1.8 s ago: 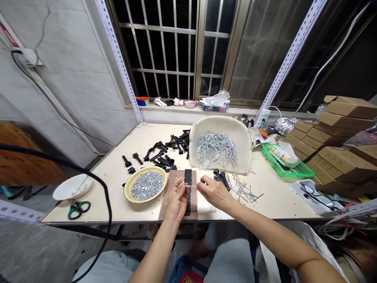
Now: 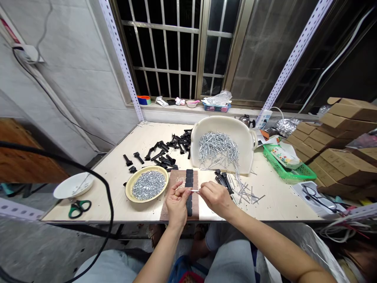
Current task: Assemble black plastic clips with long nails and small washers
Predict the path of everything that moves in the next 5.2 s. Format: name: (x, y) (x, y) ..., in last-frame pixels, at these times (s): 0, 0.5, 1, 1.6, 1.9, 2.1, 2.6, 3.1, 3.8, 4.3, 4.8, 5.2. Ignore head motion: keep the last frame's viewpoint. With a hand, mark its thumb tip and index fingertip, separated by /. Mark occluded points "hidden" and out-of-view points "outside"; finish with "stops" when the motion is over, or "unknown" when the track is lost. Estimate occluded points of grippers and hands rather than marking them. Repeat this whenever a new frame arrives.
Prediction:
black clip with long nail: (201, 191) (204, 193) (198, 186) (196, 176) (194, 179) (204, 207) hidden hidden hidden hidden hidden hidden
black clip with long nail: (219, 181) (219, 181) (219, 181) (219, 181) (219, 181) (219, 181) (219, 181) (213, 180) (197, 190) (198, 179) (196, 190) (222, 218)
left hand: (189, 190)/(181, 182) (191, 194)/(182, 183) (180, 192)/(174, 186) (172, 194)/(168, 188) (164, 189)/(163, 186) (154, 185)/(152, 184) (150, 178)/(150, 180) (177, 187)/(173, 185) (184, 190)/(176, 182) (180, 190)/(172, 181) (170, 188)/(164, 182) (154, 184)/(152, 185)
right hand: (200, 192)/(202, 196) (201, 196)/(201, 195) (194, 188)/(196, 188) (193, 183)/(195, 186) (190, 186)/(191, 189) (201, 210)/(204, 210) (247, 202)/(242, 202) (209, 188)/(208, 190) (193, 192)/(195, 193) (194, 186)/(197, 187) (192, 189)/(195, 190) (222, 236)/(222, 232)

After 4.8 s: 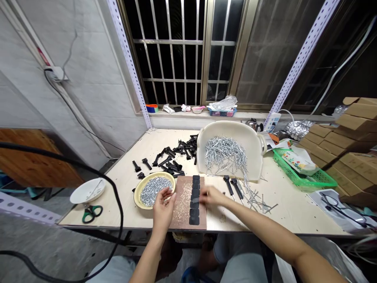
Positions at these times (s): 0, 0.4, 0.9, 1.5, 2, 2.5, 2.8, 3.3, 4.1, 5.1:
black clip with long nail: (203, 197) (231, 228) hidden hidden hidden hidden hidden hidden hidden hidden
black clip with long nail: (229, 185) (229, 185) (231, 186) (205, 195) (205, 199) (207, 183) (204, 204) (204, 180) hidden hidden
black clip with long nail: (237, 188) (237, 188) (237, 188) (237, 188) (237, 188) (237, 188) (237, 188) (237, 188) (237, 188) (204, 198)
left hand: (177, 195)/(171, 189) (161, 191)/(160, 191) (161, 187)/(161, 189) (189, 194)/(183, 189) (192, 198)/(184, 190) (193, 197)/(187, 188) (181, 196)/(177, 191) (174, 195)/(171, 192) (158, 186)/(158, 189) (190, 194)/(185, 192)
right hand: (199, 195)/(202, 197) (233, 249)/(233, 244) (237, 194)/(233, 195) (202, 196)/(203, 196) (202, 200)/(203, 200) (204, 184)/(204, 186) (201, 199)/(202, 199) (200, 189)/(202, 192) (274, 239)/(269, 234) (202, 198)/(203, 199)

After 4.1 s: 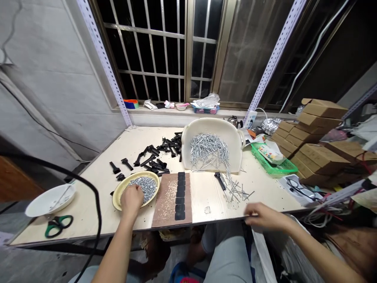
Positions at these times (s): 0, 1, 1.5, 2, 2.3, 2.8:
black clip with long nail: (220, 181) (188, 192) (187, 193) (188, 192) (190, 191) (189, 194)
left hand: (140, 186)/(141, 189) (175, 190)/(169, 189) (174, 190)/(167, 189) (176, 191)/(169, 186) (177, 191)/(169, 184) (166, 192)/(159, 187)
right hand: (250, 222)/(247, 219) (186, 193)/(188, 195) stops

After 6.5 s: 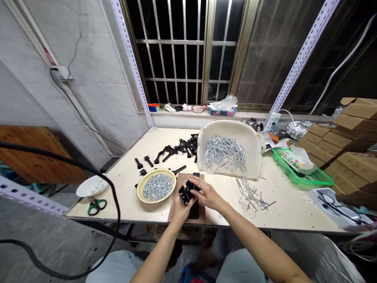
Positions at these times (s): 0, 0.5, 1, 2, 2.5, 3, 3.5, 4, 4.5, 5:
bunch of black plastic clips: (187, 192) (182, 195) (177, 188) (195, 191) (213, 203) (217, 202) (220, 201) (228, 206) (223, 205) (224, 199)
single black plastic clip: (180, 169) (177, 170) (185, 178) hidden hidden hidden hidden hidden hidden hidden
long silver nail: hidden hidden hidden (214, 181) (222, 190) hidden hidden hidden hidden hidden
long silver nail: hidden hidden hidden hidden hidden hidden (240, 184) (234, 191) hidden hidden
left hand: (195, 197)/(192, 189) (192, 199)/(188, 193) (184, 185)/(181, 183) (206, 200)/(203, 192) (218, 205)/(214, 198) unknown
right hand: (193, 193)/(187, 179) (183, 169)/(180, 164) (191, 183)/(188, 177) (219, 180)/(217, 180) (227, 186)/(228, 191) (229, 185)/(222, 176) (248, 191)/(243, 187) (238, 189)/(237, 186) (242, 189)/(240, 188) (239, 186)/(241, 165)

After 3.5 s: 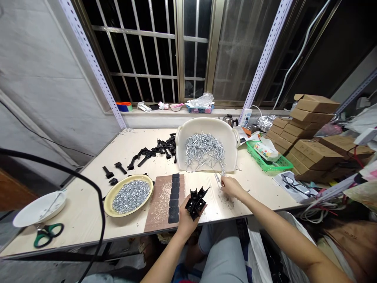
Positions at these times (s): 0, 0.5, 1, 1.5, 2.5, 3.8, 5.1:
bunch of black plastic clips: (197, 203) (204, 207) (200, 206) (200, 200) (195, 194) (197, 187) (191, 159)
long silver nail: (219, 181) (209, 190) hidden hidden hidden hidden hidden
left hand: (204, 207)/(200, 201) (206, 211)/(206, 206) (203, 211)/(202, 203) (206, 205)/(203, 197) (206, 200)/(203, 194) (209, 192)/(204, 188) (200, 163)/(195, 161)
right hand: (226, 186)/(221, 183) (212, 188)/(211, 186) (221, 185)/(219, 184) (215, 184)/(217, 163) (219, 173)/(220, 174) (204, 164)/(204, 154) (196, 192)/(197, 184)

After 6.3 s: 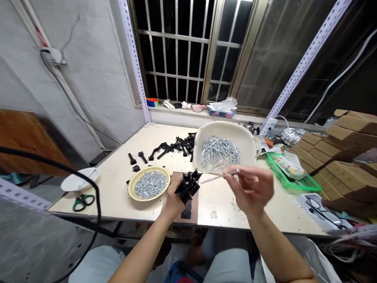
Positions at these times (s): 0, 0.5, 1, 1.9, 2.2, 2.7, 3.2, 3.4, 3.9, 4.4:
bunch of black plastic clips: (188, 187) (211, 191) (212, 190) (215, 192) (214, 191) (213, 189) (214, 179) (214, 177) (221, 174) (222, 172)
left hand: (193, 190)/(188, 179) (218, 199)/(215, 190) (222, 198)/(215, 191) (225, 199)/(218, 188) (226, 198)/(219, 190) (223, 199)/(219, 194) (228, 193)/(222, 184) (228, 190)/(222, 180) (232, 190)/(230, 180) (232, 181)/(227, 175)
right hand: (226, 177)/(236, 169) (235, 199)/(234, 187) (241, 189)/(238, 186) (229, 189)/(227, 190) (231, 189)/(228, 190) (230, 193)/(230, 202) (242, 172)/(240, 165) (240, 175)/(236, 173) (233, 182)/(229, 184) (231, 184)/(228, 186)

